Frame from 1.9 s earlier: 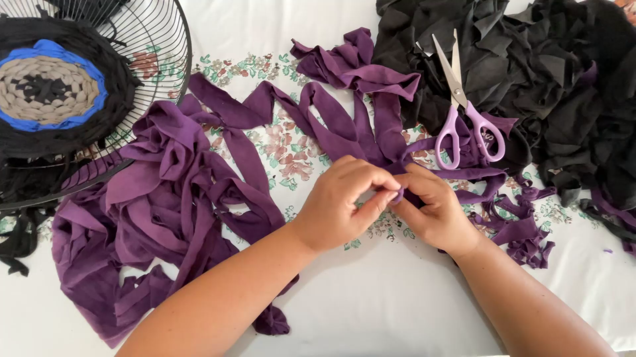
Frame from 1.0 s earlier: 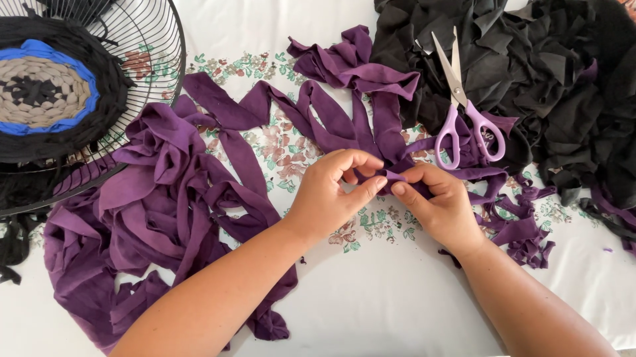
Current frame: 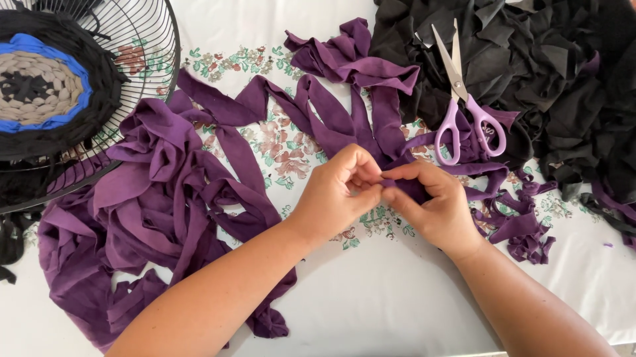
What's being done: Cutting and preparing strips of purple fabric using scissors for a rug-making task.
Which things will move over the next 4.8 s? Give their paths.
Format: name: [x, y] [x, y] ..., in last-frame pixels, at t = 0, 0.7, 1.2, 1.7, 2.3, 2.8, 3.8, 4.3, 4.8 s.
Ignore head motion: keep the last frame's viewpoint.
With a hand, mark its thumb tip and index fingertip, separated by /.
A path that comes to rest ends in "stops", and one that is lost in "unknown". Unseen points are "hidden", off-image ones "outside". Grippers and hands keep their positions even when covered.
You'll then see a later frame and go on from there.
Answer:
left hand: [384, 189]/[372, 179] [373, 171]/[358, 153] [380, 181]/[369, 166] [380, 184]/[384, 179] [382, 175]/[386, 175] [384, 186]/[390, 167] [387, 186]/[379, 137] [373, 166]/[356, 141] [382, 179]/[370, 159]
right hand: [384, 198]/[391, 178] [411, 173]/[400, 163] [418, 186]/[423, 176] [403, 179]/[405, 176] [399, 183]/[403, 171] [396, 187]/[404, 182] [399, 182]/[409, 180] [404, 183]/[407, 170] [394, 187]/[401, 159]

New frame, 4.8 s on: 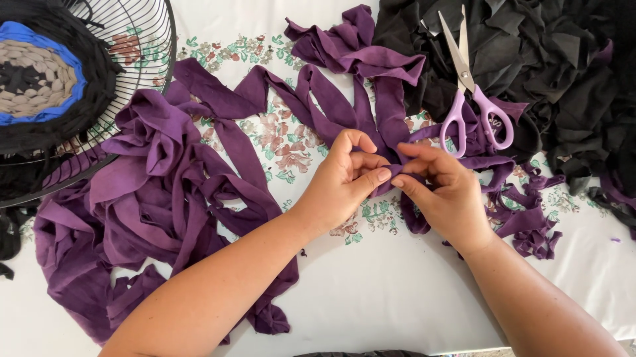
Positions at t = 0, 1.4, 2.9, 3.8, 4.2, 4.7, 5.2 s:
long purple fabric strip: [394, 173] [400, 185] [365, 153] [354, 134] [331, 145] [411, 168] [402, 185]
left hand: [384, 173]/[372, 151] [392, 182]/[392, 170] [294, 101]/[298, 100] [264, 106]/[265, 103] [301, 115]/[301, 114] [362, 138]/[366, 137] [398, 179]/[400, 166]
right hand: [397, 180]/[404, 152] [409, 175]/[407, 171] [421, 191]/[415, 172] [440, 158]/[438, 141] [442, 155]/[436, 146] [480, 181]/[507, 178] [409, 188]/[411, 184]

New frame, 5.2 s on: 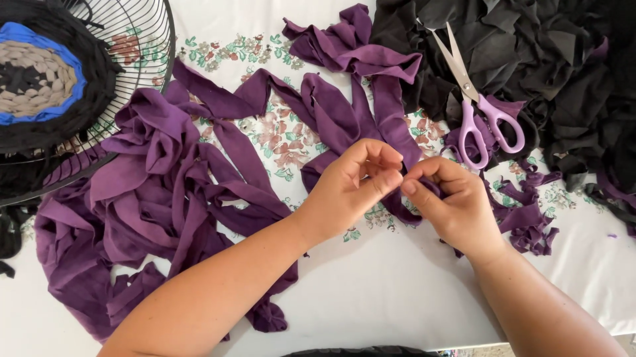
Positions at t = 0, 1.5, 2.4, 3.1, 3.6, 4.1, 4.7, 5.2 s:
long purple fabric strip: [399, 184] [395, 180] [395, 177] [393, 175] [391, 174] [393, 177] [388, 180] [397, 178]
left hand: [395, 178]/[397, 165] [397, 189]/[374, 173] [388, 176]/[381, 161] [387, 166]/[390, 151] [382, 161]/[381, 158] [390, 173]/[391, 174] [393, 175]/[390, 176] [391, 174]/[398, 174]
right hand: [407, 187]/[409, 184] [408, 179]/[415, 181] [397, 185]/[402, 183] [404, 183]/[405, 184] [418, 175]/[405, 171] [406, 184]/[414, 180] [385, 199]/[392, 191] [402, 180]/[412, 179]

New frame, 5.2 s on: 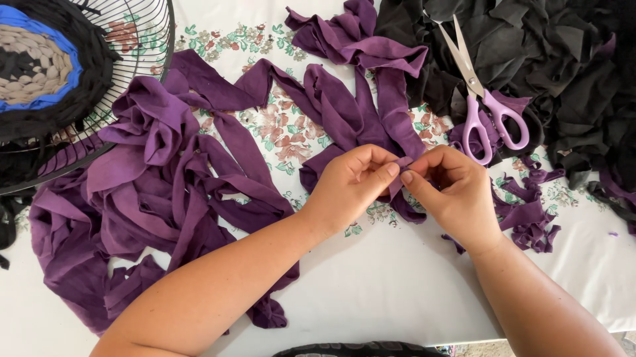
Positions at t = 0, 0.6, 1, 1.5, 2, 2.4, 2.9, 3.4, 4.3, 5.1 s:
long purple fabric strip: [400, 174] [397, 177] [401, 180] [406, 189] [408, 153] [392, 121] [384, 194] [374, 184] [354, 172] [415, 143]
left hand: [395, 169]/[401, 170] [394, 173]/[394, 170] [394, 174]/[391, 168] [396, 191]/[396, 185] [374, 147]/[371, 143] [345, 117]/[340, 115] [388, 180]/[385, 172] [372, 150]/[367, 148] [326, 99]/[324, 104] [390, 171]/[397, 156]
right hand: [406, 175]/[415, 175] [405, 176]/[407, 170] [414, 180]/[411, 179] [414, 184]/[415, 179] [565, 120]/[565, 133] [528, 124]/[514, 143] [399, 200]/[399, 192] [409, 168]/[417, 140] [410, 210]/[412, 223] [497, 110]/[484, 151]

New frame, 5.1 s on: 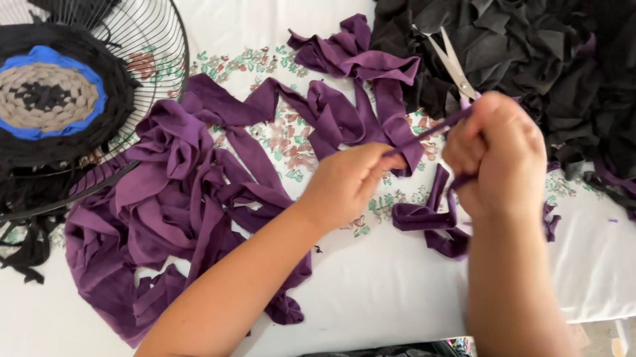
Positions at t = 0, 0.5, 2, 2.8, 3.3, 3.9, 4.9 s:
long purple fabric strip: [417, 141] [375, 121] [397, 140] [422, 40] [415, 173] [369, 145] [270, 195]
left hand: [396, 168]/[402, 154] [324, 117]/[333, 140] [374, 136]/[378, 154] outside [426, 222]/[428, 113] [331, 142]/[303, 65] [279, 114]/[269, 64]
right hand: [488, 106]/[480, 143] [422, 100]/[431, 94] [431, 118]/[408, 125] [616, 116]/[585, 110] [412, 188]/[400, 188] [405, 158]/[401, 139] [316, 201]/[312, 200]

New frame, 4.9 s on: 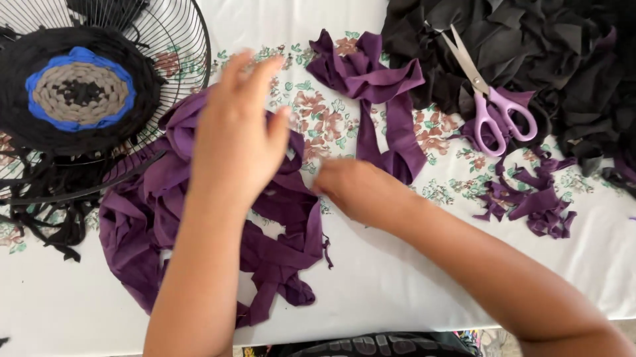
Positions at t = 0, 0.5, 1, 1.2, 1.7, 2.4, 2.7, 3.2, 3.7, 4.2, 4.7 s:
purple fabric strip with seam: [368, 77] [380, 95] [360, 118] [402, 93] [402, 159] [399, 173] [395, 147] [366, 166] [398, 162] [392, 171] [455, 182]
left hand: [287, 111]/[277, 63] [400, 188]/[408, 176] [213, 81]/[217, 68] [242, 84]/[239, 71] [317, 115]/[315, 112] [379, 167]/[389, 168] [350, 159]/[364, 155] [348, 130]/[364, 119] [394, 171]/[407, 156] [392, 162]/[398, 154] [395, 216]/[415, 230]
right hand: [323, 196]/[319, 195] [462, 168]/[448, 136] [490, 135]/[486, 121] [565, 101]/[563, 91] [513, 115]/[508, 102] [426, 169]/[416, 176] [456, 149]/[440, 140] [411, 176]/[406, 176] [411, 174]/[406, 167] [403, 200]/[392, 188] [530, 133]/[505, 104]

